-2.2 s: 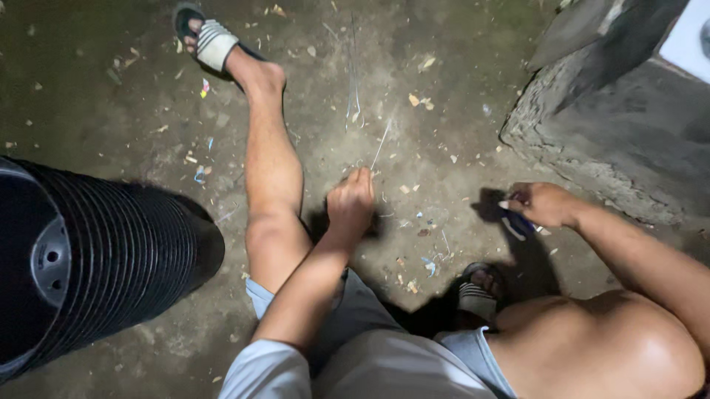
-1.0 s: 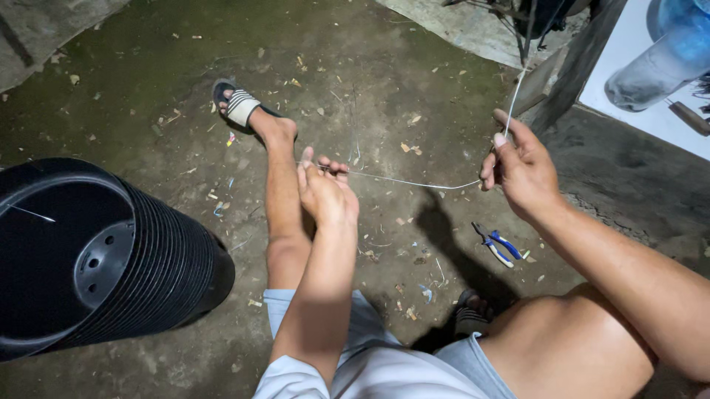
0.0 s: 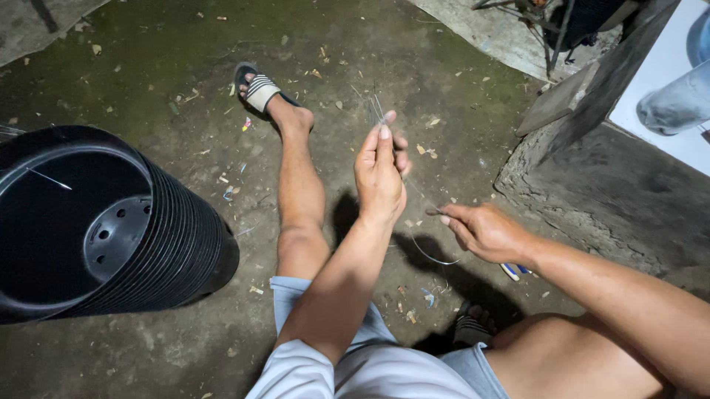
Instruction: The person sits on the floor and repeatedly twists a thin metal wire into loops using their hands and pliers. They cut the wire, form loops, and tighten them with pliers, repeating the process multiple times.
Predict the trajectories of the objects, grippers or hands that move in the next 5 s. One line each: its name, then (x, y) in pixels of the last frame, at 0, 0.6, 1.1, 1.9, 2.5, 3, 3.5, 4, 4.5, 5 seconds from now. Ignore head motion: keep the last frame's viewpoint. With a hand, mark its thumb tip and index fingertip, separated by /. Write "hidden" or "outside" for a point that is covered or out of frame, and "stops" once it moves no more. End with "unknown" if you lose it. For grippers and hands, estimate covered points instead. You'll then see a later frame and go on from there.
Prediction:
thin metal wire: (438, 227) (466, 183) (449, 226) (417, 182) (400, 186) (393, 206) (403, 172) (404, 145) (401, 164) (382, 167)
left hand: (384, 133)/(393, 116) (457, 187)/(471, 182) (457, 184)/(475, 184) (382, 132)/(396, 130) (300, 144)/(308, 138) (274, 186)/(286, 186) (301, 142)/(309, 136) (431, 198)/(427, 189) (336, 137)/(337, 111) (307, 123)/(316, 120)
right hand: (444, 223)/(439, 217) (475, 162)/(470, 149) (475, 167)/(470, 155) (436, 202)/(433, 205) (484, 211)/(484, 204) (515, 233)/(517, 227) (489, 205)/(487, 208) (491, 185)/(496, 191) (478, 201)/(484, 210) (469, 208)/(480, 204)

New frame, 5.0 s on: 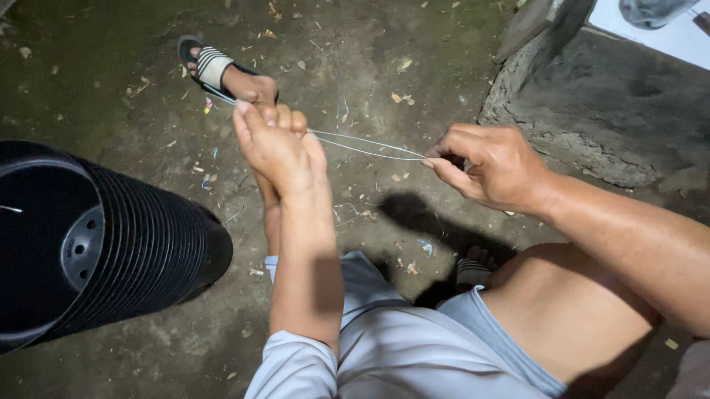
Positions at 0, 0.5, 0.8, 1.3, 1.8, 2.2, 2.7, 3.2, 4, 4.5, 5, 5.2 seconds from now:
thin metal wire: (333, 139) (327, 142) (324, 142) (349, 102) (356, 119) (353, 120) (355, 124) (404, 114) (364, 118) (421, 138) (345, 116) (343, 111)
left hand: (243, 105)/(252, 100) (218, 110)/(236, 104) (211, 112)/(228, 103) (391, 150)/(387, 137) (437, 153)/(440, 146) (431, 152)/(434, 146) (437, 157)/(439, 160) (444, 169)/(441, 186) (442, 185)/(435, 191) (441, 188)/(442, 201) (439, 196)/(436, 189) (439, 194)/(437, 193)
right hand: (432, 166)/(444, 159) (435, 166)/(440, 160) (437, 165)/(441, 160) (453, 140)/(458, 142) (448, 160)/(453, 161) (455, 154)/(448, 161) (453, 159)/(452, 163) (465, 186)/(463, 174) (457, 192)/(454, 191) (468, 200)/(460, 184) (458, 196)/(453, 198) (458, 194)/(453, 196)

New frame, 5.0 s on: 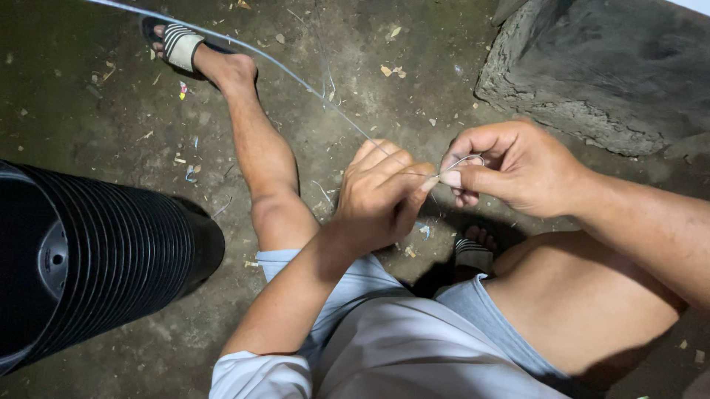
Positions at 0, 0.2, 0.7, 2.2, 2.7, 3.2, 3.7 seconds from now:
thin metal wire: (322, 98) (320, 92) (416, 122) (593, 89) (503, 51) hidden hidden
left hand: (431, 182)/(427, 175) (430, 181)/(428, 180) (430, 188)/(432, 207) (380, 179)/(387, 169) (363, 199)/(359, 199) (363, 207)/(359, 199) (348, 196)/(342, 177)
right hand: (452, 179)/(447, 181) (452, 177)/(447, 179) (457, 195)/(461, 189) (589, 83)/(586, 91) (523, 47)/(521, 56) (472, 151)/(461, 135) (569, 151)/(544, 167)

